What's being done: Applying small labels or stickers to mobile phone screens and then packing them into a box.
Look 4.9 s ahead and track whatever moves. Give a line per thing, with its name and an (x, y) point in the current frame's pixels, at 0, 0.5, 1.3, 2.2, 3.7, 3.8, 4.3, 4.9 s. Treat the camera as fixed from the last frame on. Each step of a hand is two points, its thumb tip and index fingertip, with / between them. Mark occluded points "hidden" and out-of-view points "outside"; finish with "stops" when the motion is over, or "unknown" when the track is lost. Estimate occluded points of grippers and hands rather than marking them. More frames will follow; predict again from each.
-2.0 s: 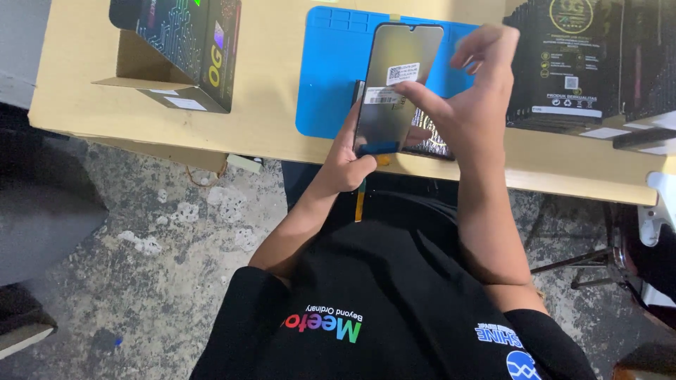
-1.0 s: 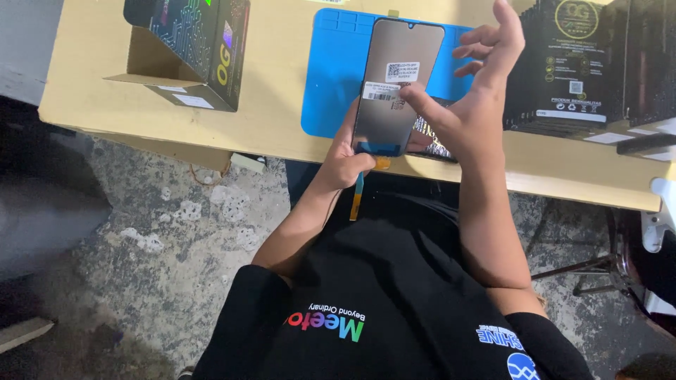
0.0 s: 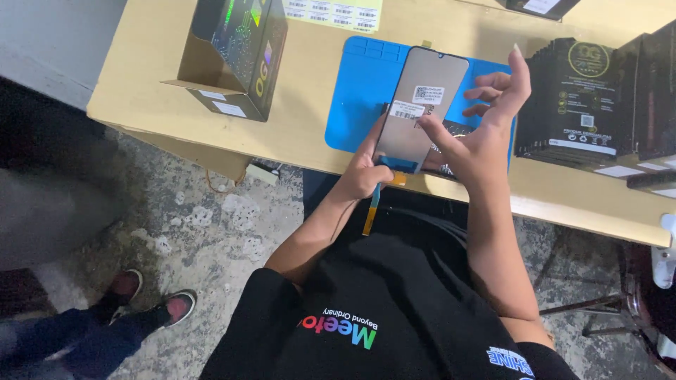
phone screen with flex cable: (420, 111) (405, 98) (409, 95) (412, 96) (540, 133) (544, 138) (617, 145) (613, 144)
black pouch with gold OG logo: (437, 155) (437, 155) (437, 155) (437, 155) (437, 155) (437, 155) (453, 147) (500, 154)
left hand: (391, 172)/(395, 110) (392, 161)/(397, 91) (382, 150)/(396, 94) (394, 159)/(399, 95) (472, 162)/(527, 132) (471, 171)/(527, 133) (439, 178)/(478, 111) (482, 187)/(526, 112)
right hand: (423, 113)/(510, 57) (423, 216)/(430, 209) (470, 237)/(418, 202) (461, 230)/(416, 195) (509, 170)/(511, 151) (519, 163)/(523, 148) (588, 175)/(609, 148) (578, 168)/(621, 138)

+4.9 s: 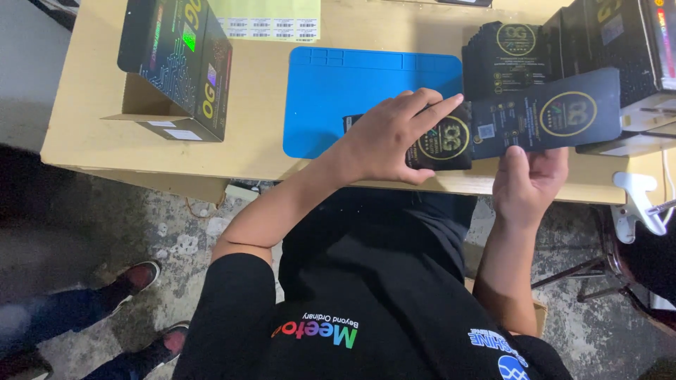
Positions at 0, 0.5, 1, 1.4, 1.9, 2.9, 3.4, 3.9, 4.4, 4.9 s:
phone screen with flex cable: (541, 117) (512, 129) hidden hidden hidden hidden hidden hidden hidden hidden
black pouch with gold OG logo: (431, 142) (449, 138) (487, 100) (514, 69) (521, 82) (524, 71) hidden hidden hidden hidden
stack of black OG pouches: (509, 65) (509, 65) (509, 65) (509, 65) (509, 65) (540, 78) (538, 72) (535, 71) (489, 81) (441, 69)
left hand: (436, 175)/(458, 99) (462, 170)/(474, 94) (494, 138)/(493, 43) (499, 80)/(472, 12) (509, 103)/(493, 52) (512, 75)/(475, 60) (531, 75)/(487, 77) (507, 74)/(501, 70) (455, 95)/(436, 43) (400, 120)/(384, 22)
right hand: (516, 144)/(547, 110) (509, 159)/(498, 129) (462, 183)/(465, 160) (519, 145)/(534, 122) (529, 144)/(544, 120) (517, 134)/(549, 105) (514, 135)/(548, 107) (516, 141)/(561, 99) (490, 91)/(472, 60) (403, 115)/(429, 74)

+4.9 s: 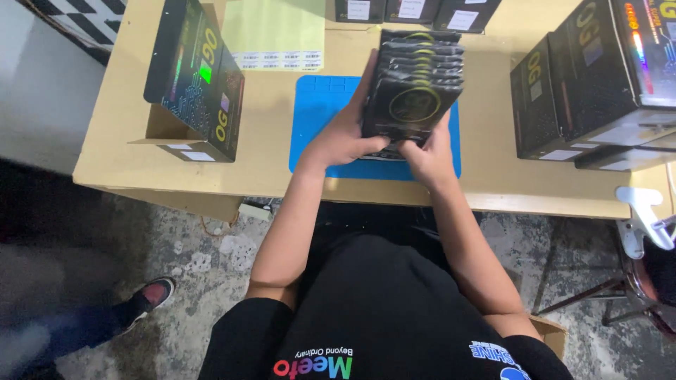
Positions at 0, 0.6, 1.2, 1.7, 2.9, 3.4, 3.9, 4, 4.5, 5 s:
stack of black OG pouches: (412, 93) (391, 99) (387, 102) (390, 102) (373, 108) (346, 107) (335, 106) (335, 108) (335, 108) (327, 107)
left hand: (394, 138)/(374, 52) (378, 146)/(363, 83) (374, 157)/(361, 97) (374, 150)/(370, 93) (413, 146)/(372, 83) stops
right hand: (397, 134)/(420, 96) (403, 146)/(422, 103) (403, 146)/(420, 103) (402, 146)/(420, 106) (429, 154)/(449, 111) (426, 159)/(434, 134) (431, 159)/(428, 140) (432, 158)/(428, 139) (455, 137)/(459, 126) (445, 141)/(454, 121)

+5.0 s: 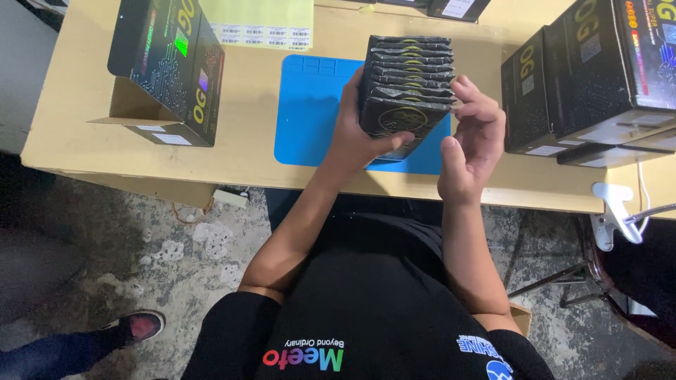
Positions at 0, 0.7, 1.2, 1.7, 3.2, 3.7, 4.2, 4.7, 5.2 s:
stack of black OG pouches: (408, 97) (406, 99) (408, 99) (408, 96) (411, 91) (410, 90) (411, 90) (406, 90) (427, 79)
black OG cardboard box: (169, 80) (169, 80) (169, 80) (169, 80) (169, 80) (169, 80) (164, 79) (196, 95) (294, 90)
left hand: (410, 135)/(370, 67) (409, 137)/(368, 69) (409, 137)/(368, 68) (409, 137)/(369, 69) (385, 122)/(356, 75) (190, 166)/(192, 170) (215, 124)/(102, 125) (261, 138)/(146, 137) (341, 192)/(273, 148)
right hand: (451, 135)/(460, 114) (460, 114)/(473, 105) (467, 119)/(480, 97) (465, 114)/(470, 87) (390, 148)/(394, 105) (396, 138)/(402, 104) (392, 137)/(401, 106) (387, 133)/(400, 92) (402, 124)/(418, 85)

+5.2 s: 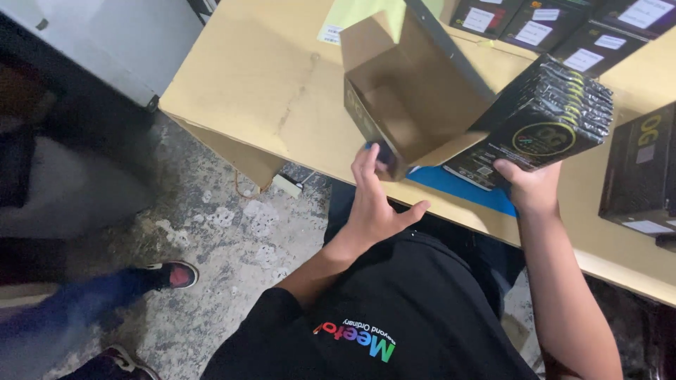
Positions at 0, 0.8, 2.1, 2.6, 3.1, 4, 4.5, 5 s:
stack of black OG pouches: (539, 121) (633, 193) (540, 158) (539, 158) (531, 154) (433, 113) (357, 118) (369, 116)
black OG cardboard box: (412, 100) (429, 106) (497, 111) (506, 113) (511, 113) (457, 102) (373, 107) (377, 104)
left hand: (427, 204)/(376, 147) (368, 59)/(354, 85) (513, 143)/(509, 120) (515, 147)/(514, 121) (510, 139)/(507, 123) (431, 115)/(416, 98) (325, 115)/(310, 117) (329, 129)/(304, 97)
right hand: (498, 158)/(526, 125) (590, 219)/(637, 174) (481, 191)/(517, 156) (481, 196)/(511, 154) (478, 199)/(507, 155) (404, 168)/(462, 100) (358, 155)/(366, 97) (340, 168)/(344, 103)

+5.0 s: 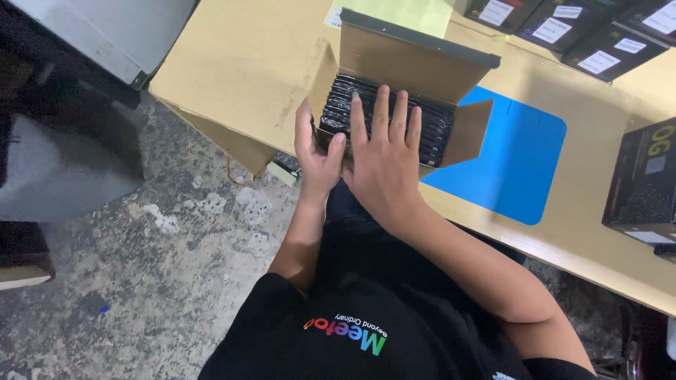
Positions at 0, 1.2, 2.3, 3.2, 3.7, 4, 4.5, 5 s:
stack of black OG pouches: (382, 116) (403, 126) hidden hidden hidden hidden hidden hidden
black OG cardboard box: (393, 103) (401, 118) (387, 124) (390, 122) (391, 123) (393, 125) (432, 131) (608, 147)
left hand: (341, 129)/(316, 94) (334, 102)/(337, 114) (336, 135)/(333, 89) (316, 128)/(329, 129) (333, 123)/(331, 100) (332, 126)/(313, 103) (372, 149)/(358, 120) (564, 253)/(571, 173)
right hand: (348, 169)/(357, 100) (482, 113)/(462, 89) (422, 165)/(430, 125) (431, 161)/(414, 149) (434, 158)/(412, 151) (410, 191)/(458, 115) (440, 199)/(499, 143) (550, 201)/(650, 198)

